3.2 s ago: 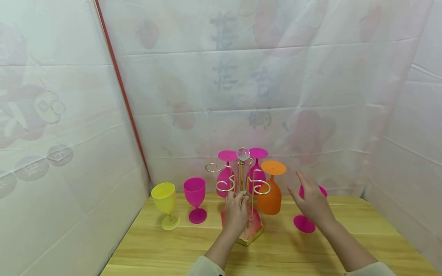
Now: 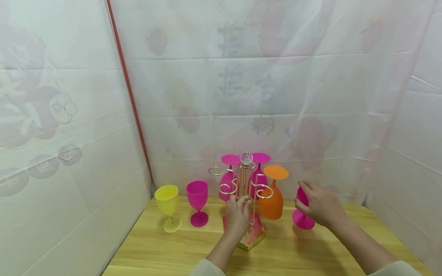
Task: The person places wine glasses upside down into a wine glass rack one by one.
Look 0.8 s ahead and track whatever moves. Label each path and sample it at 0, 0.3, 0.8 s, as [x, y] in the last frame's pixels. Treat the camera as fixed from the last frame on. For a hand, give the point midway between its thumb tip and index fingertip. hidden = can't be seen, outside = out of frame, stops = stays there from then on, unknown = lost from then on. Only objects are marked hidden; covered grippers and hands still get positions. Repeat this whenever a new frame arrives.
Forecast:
right hand: [302, 194] [302, 198] [304, 202]

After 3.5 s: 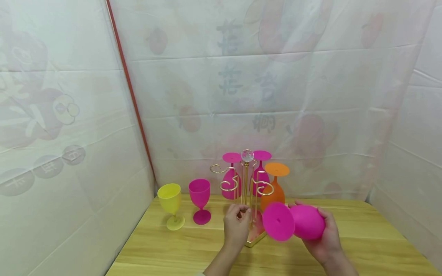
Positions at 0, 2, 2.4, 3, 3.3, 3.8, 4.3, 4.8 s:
pink plastic wine glass: [298, 222] [286, 220] [286, 220] [286, 221] [286, 221] [287, 222] [289, 221] [288, 227]
left hand: [255, 213] [295, 226] [294, 226] [295, 228] [294, 229] [295, 230] [296, 230] [287, 235]

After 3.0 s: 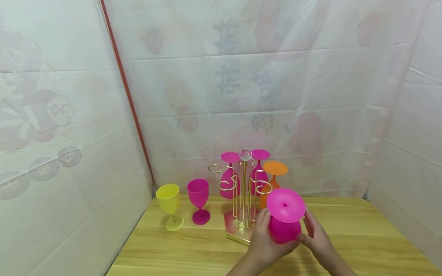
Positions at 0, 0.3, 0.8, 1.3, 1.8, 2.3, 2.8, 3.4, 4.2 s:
pink plastic wine glass: [285, 219] [285, 219] [286, 220] [288, 220] [287, 226] [282, 226] [268, 220] [257, 213] [256, 212]
left hand: [294, 226] [294, 227] [294, 228] [295, 229] [287, 234] [281, 233] [268, 226] [257, 218] [255, 217]
right hand: [303, 214] [294, 219] [291, 222] [293, 222] [295, 224] [288, 222] [277, 219] [265, 213] [263, 211]

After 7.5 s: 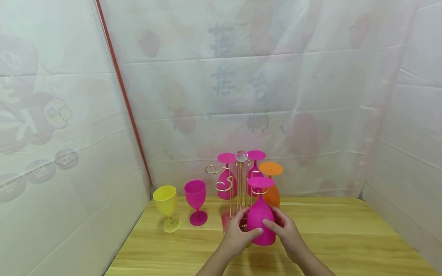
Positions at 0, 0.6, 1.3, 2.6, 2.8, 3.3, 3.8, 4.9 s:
left hand: [261, 220] [260, 221] [258, 221] [255, 220] [255, 219] [250, 217] [237, 213] [236, 206]
right hand: [268, 214] [267, 217] [264, 217] [263, 216] [263, 215] [263, 213] [262, 211] [265, 199]

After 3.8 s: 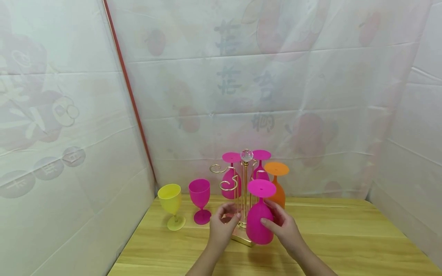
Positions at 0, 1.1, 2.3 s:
right hand: [267, 211] [270, 199] unknown

